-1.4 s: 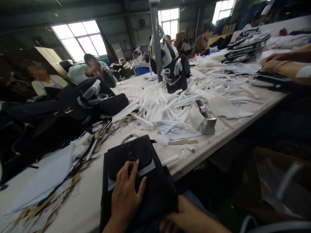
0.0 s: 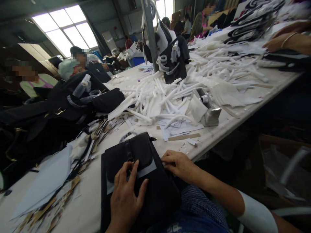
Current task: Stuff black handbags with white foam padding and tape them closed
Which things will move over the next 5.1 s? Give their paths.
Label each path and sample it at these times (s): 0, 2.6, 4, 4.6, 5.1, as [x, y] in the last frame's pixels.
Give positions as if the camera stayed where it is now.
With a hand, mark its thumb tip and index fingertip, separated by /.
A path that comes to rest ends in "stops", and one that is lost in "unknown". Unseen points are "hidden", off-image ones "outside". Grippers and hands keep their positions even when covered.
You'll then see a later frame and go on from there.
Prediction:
black handbag with wrapped straps: [138, 180] [132, 179] [126, 188] [115, 175] [125, 175]
left hand: [143, 178]/[138, 161] [142, 182]/[131, 166] [123, 178]/[120, 160] unknown
right hand: [166, 167]/[157, 163] [157, 155]/[156, 145] [140, 172]/[131, 169] [88, 195]/[99, 161] [105, 183]/[108, 164]

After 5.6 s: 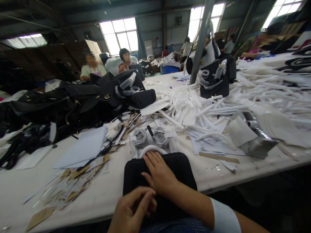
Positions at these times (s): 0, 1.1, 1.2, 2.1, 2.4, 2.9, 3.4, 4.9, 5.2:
black handbag with wrapped straps: [158, 173] [154, 155] [155, 155] [155, 164] [154, 159] [153, 156] [153, 158] [158, 168] [158, 169]
white foam tube: [152, 148] [152, 135] [153, 136] [156, 148] [155, 142] [157, 143] hidden hidden hidden
left hand: [150, 194]/[156, 198] [157, 156]/[155, 157] [154, 155]/[156, 159] unknown
right hand: [144, 173]/[143, 157] [179, 145]/[178, 151] [179, 146]/[177, 151] [184, 155]/[178, 155] [183, 154]/[181, 155] [181, 149]/[180, 155] [183, 159]/[180, 153] [184, 163]/[187, 148] [170, 151]/[164, 144]

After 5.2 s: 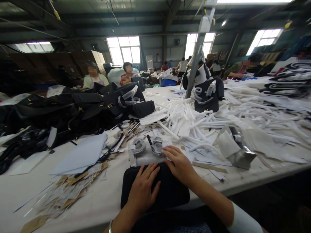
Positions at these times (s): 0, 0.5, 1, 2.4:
right hand: [166, 159]/[161, 152] [154, 142]/[146, 140] [155, 146]/[155, 146] [156, 154]/[151, 146]

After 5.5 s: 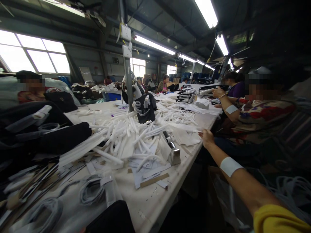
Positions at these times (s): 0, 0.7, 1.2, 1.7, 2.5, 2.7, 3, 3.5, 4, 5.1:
translucent white wrapping strip: [190, 131] [166, 137] [94, 187] outside outside outside [75, 232] [80, 229] [70, 226] [78, 224]
right hand: [198, 128]/[199, 128] [152, 134]/[154, 137] [88, 213]/[82, 209] outside [114, 175]/[105, 177] [94, 172]/[80, 176] [75, 170]/[63, 176] [71, 180]/[67, 185] [60, 165]/[48, 171] [68, 197]/[72, 195]

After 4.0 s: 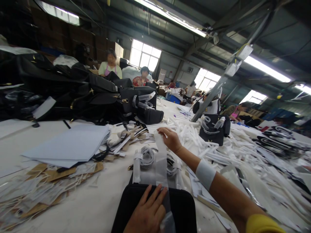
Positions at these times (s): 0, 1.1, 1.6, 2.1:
translucent white wrapping strip: [162, 176] [161, 179] [160, 182] [162, 182]
left hand: [167, 219]/[161, 213] [163, 207]/[160, 211] stops
right hand: [164, 135]/[156, 133] [155, 156]/[154, 156] [160, 155]/[156, 156] [152, 160]/[153, 158]

